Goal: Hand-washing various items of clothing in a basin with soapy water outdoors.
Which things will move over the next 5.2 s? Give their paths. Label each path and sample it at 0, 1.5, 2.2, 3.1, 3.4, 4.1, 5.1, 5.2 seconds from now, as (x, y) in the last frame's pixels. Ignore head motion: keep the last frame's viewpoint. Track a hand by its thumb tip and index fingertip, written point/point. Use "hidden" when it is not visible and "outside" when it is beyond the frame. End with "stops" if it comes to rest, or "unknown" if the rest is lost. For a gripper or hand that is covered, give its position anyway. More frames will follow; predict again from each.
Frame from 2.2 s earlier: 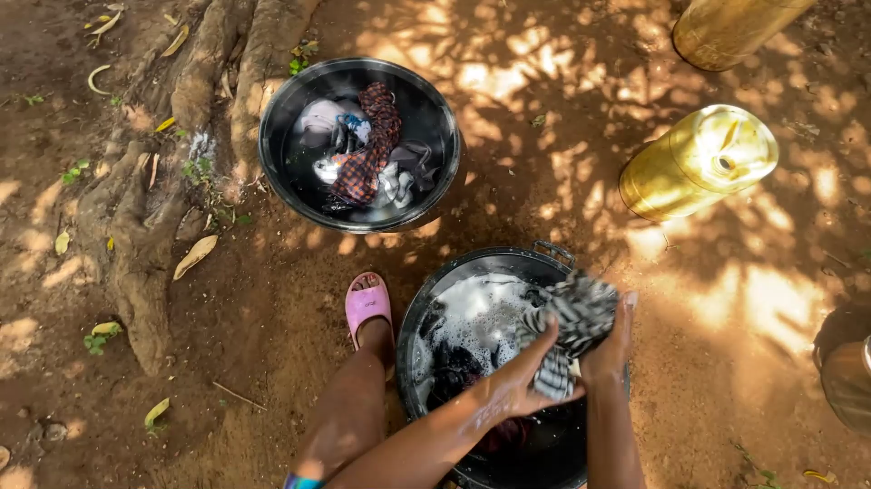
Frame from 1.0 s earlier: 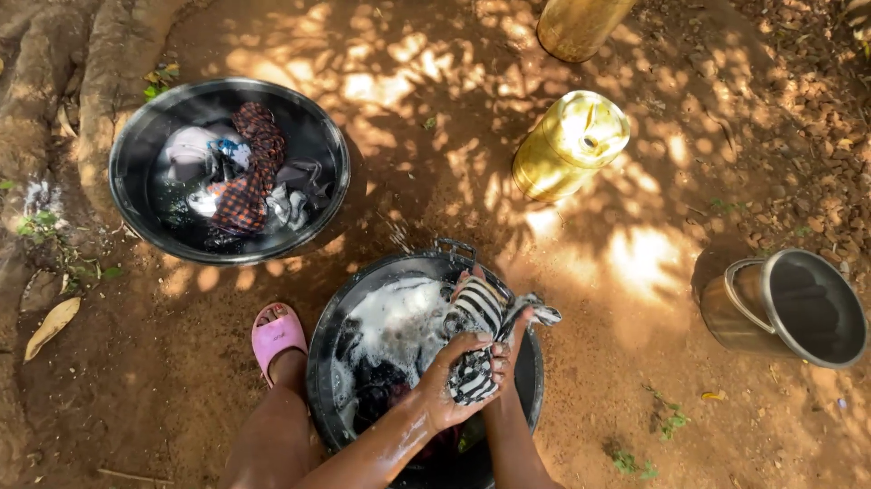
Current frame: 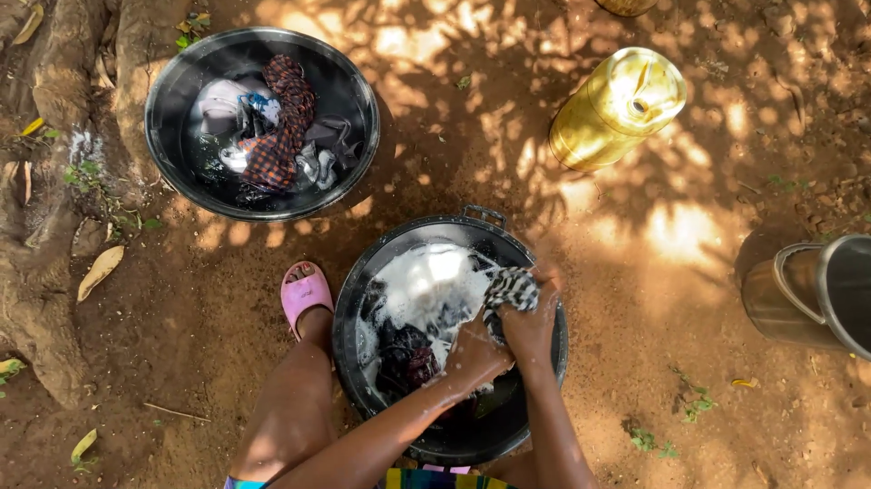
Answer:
black-and-white striped cloth: (506, 299) (488, 314) (297, 74) (287, 104) stops
maroon garment: (415, 363) (415, 363) (415, 363) (415, 363) (415, 363) (432, 358) (466, 321) (469, 318)
left hand: (513, 342)/(498, 317) (509, 339)/(472, 305) (393, 160)/(323, 101) (430, 349)/(415, 331) (438, 308)/(424, 289) (433, 304)/(420, 302) (459, 357)/(468, 323) (455, 330)/(469, 330)
right hand: (502, 303)/(533, 272) (491, 281)/(508, 287) (516, 261)/(527, 260) (491, 296)/(498, 290) (463, 330)/(471, 329) (432, 400)/(441, 399) (509, 338)/(504, 319) (533, 322)/(535, 320)

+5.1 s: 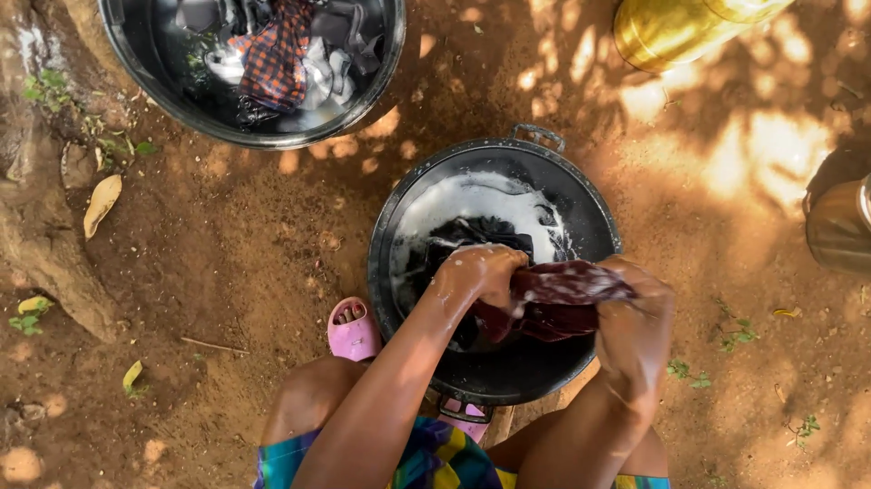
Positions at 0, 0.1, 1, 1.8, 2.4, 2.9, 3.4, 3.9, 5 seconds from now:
maroon garment: (555, 296) (560, 294) (498, 286) (513, 273) (494, 288) (482, 290) (512, 296) (473, 274) (473, 274)
black garment with pink logo: hidden hidden hidden (547, 295) (596, 299) (556, 293) (506, 258) (532, 225) (503, 239)
left hand: (516, 310)/(522, 268) (510, 278)/(525, 277) (499, 190)/(502, 191) (513, 180)/(510, 178) (527, 202)/(516, 192) (522, 187)/(512, 178) (509, 204)/(497, 198) (530, 199)/(502, 213) (511, 201)/(486, 205)
right hand: (587, 298)/(585, 279) (620, 282)/(626, 282) (550, 294)/(569, 290) (567, 292)/(557, 303) (658, 299)/(649, 301) (584, 271)/(578, 261) (437, 271)/(458, 240) (537, 214)/(559, 211) (517, 233)/(521, 215)

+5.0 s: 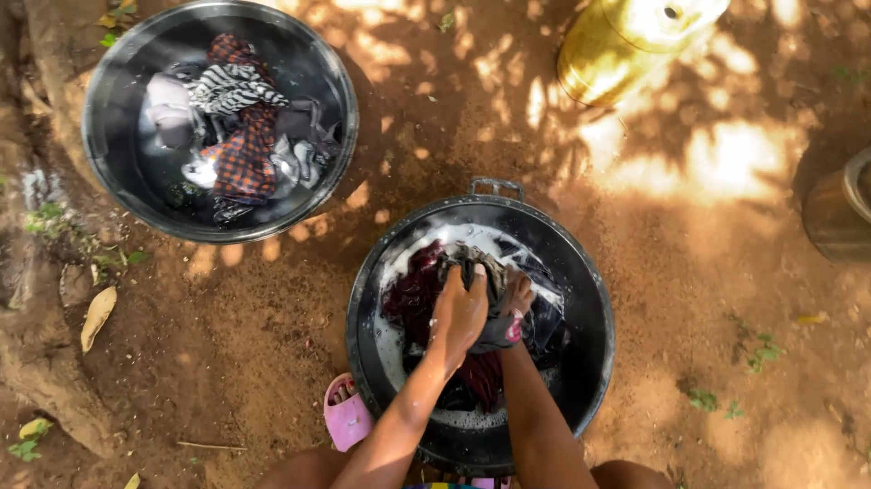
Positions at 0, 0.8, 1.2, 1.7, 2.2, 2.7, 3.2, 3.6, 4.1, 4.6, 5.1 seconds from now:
black garment with pink logo: (490, 296) (519, 297) (542, 342) (546, 307) (536, 284) (549, 277) (513, 298) (513, 288) (491, 299) (534, 325) (534, 290)
cream bar of soap: hidden (597, 264) (587, 277) (573, 297) (593, 317) (645, 300) (572, 299) (523, 315) (544, 332) (592, 346) (584, 297)
left hand: (479, 264)/(461, 269) (494, 253)/(480, 249) (536, 281)/(522, 271) (544, 285)/(503, 270) (483, 242)/(463, 234) (478, 228)/(456, 217) (504, 249)/(485, 238) (514, 246)/(514, 260) (467, 302)/(434, 264) (486, 302)/(495, 281) (477, 298)/(517, 244)
right hand: (513, 283)/(513, 264) (548, 277)/(554, 275) (572, 300)/(563, 279) (545, 302)/(560, 289) (586, 308)/(609, 285) (623, 287)/(644, 273) (551, 301)/(551, 294) (504, 317)/(510, 305) (539, 297)/(535, 290) (578, 343)/(585, 322) (593, 318)/(598, 289)

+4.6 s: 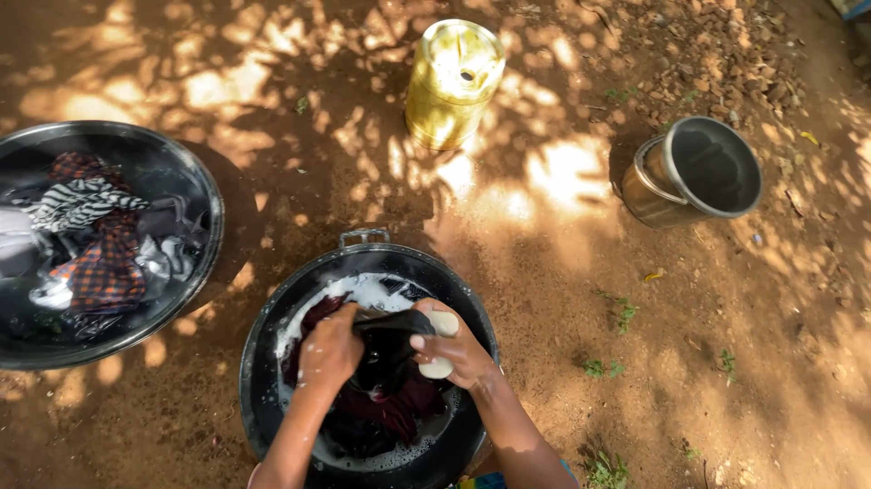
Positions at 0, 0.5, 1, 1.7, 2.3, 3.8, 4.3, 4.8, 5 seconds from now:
black garment with pink logo: (385, 340) (376, 310) (338, 328) (320, 350) (323, 352) (352, 375) (376, 345) (393, 346) (427, 357)
cream bar of soap: (438, 342) (447, 307) (451, 301) (366, 338) (379, 372) (363, 354) (396, 307) (381, 322) (373, 330)
left hand: (349, 334)/(355, 314) (307, 328)/(321, 275) (227, 338)/(233, 290) (299, 334)/(314, 319) (288, 341)/(310, 341) (357, 284)/(364, 288) (380, 313)/(388, 301) (379, 323)/(393, 329) (400, 318)/(409, 319)
right hand: (410, 341)/(412, 323) (451, 321)/(446, 296) (423, 314)/(442, 304) (336, 348)/(337, 315) (346, 335)/(351, 329) (347, 354)/(333, 338) (399, 322)/(413, 301) (400, 295)/(402, 290) (419, 308)/(394, 313)

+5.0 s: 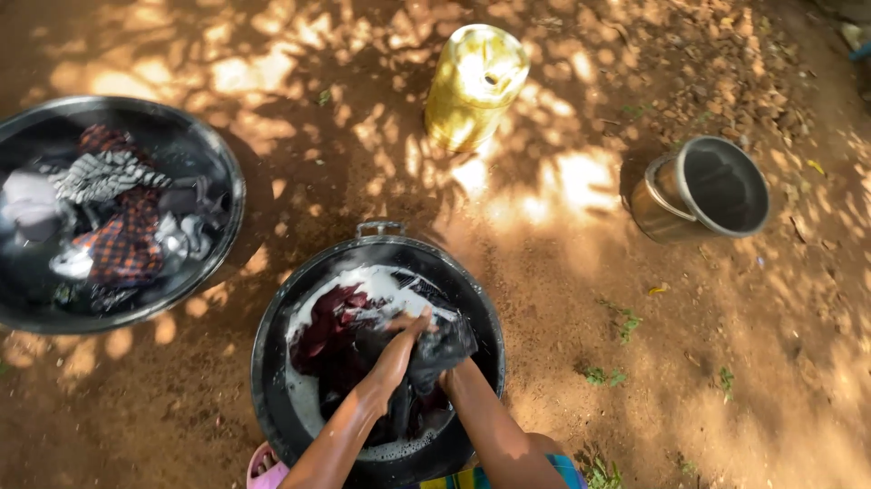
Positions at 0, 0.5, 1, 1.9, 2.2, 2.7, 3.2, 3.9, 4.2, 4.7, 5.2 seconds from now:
black garment with pink logo: (438, 353) (401, 322) (420, 351) (394, 320) (406, 324) (434, 307) (417, 318) (399, 326) (399, 302) (378, 339) (391, 335)
cream bar of soap: (390, 321) (369, 341) (470, 293) hidden hidden hidden hidden hidden hidden (432, 323) (432, 323)
left hand: (422, 310)/(426, 313) (414, 320)/(432, 331) (404, 335)/(411, 319) (387, 333)/(384, 303) (369, 329)/(372, 327) (396, 324)/(376, 317) (407, 318)/(387, 320) (353, 312)/(354, 313) (386, 278)/(385, 286) (376, 313)/(386, 324) (366, 296)/(383, 332)
right hand: (430, 306)/(404, 309) (367, 339)/(376, 301) (448, 290)/(474, 283) (388, 336)/(399, 317) (427, 302)/(439, 308) (474, 274)/(451, 265) (450, 284)/(458, 292) (436, 322)/(444, 315) (427, 303)/(425, 283) (364, 344)/(363, 351) (359, 360)/(369, 371)

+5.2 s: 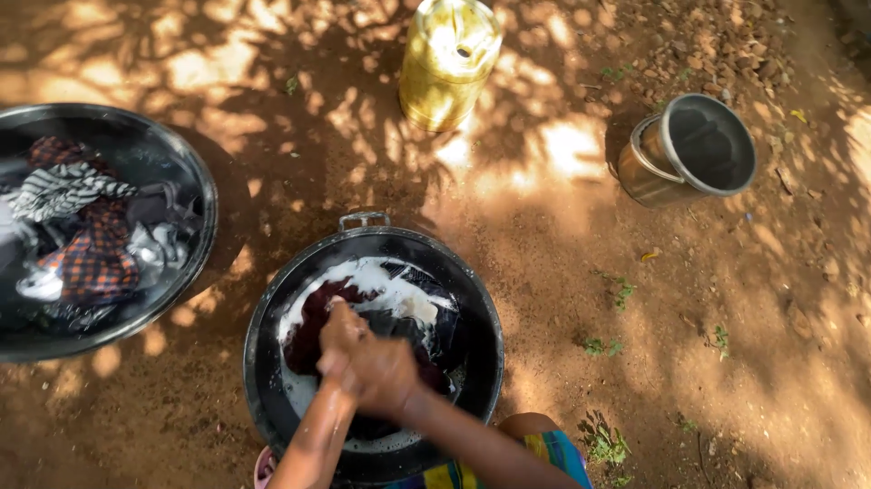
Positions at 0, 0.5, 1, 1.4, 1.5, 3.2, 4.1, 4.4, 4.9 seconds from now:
black garment with pink logo: (374, 330) (392, 320) (404, 308) (366, 316) (362, 306) (335, 378) (314, 352) (341, 356) (354, 349)
left hand: (345, 292)/(365, 327) (367, 315)/(379, 326) (427, 322)/(399, 324) (347, 267)/(346, 276) (341, 265)/(335, 277) (318, 326)/(325, 312) (341, 352)/(362, 340) (330, 334)/(366, 345) (349, 330)/(363, 340)
right hand: (343, 359)/(356, 369) (364, 335)/(372, 349) (417, 252)/(400, 280) (393, 307)/(406, 301) (395, 314)/(410, 306) (333, 345)/(305, 301) (333, 350)/(317, 347) (341, 352)/(336, 344) (356, 310)/(365, 344)

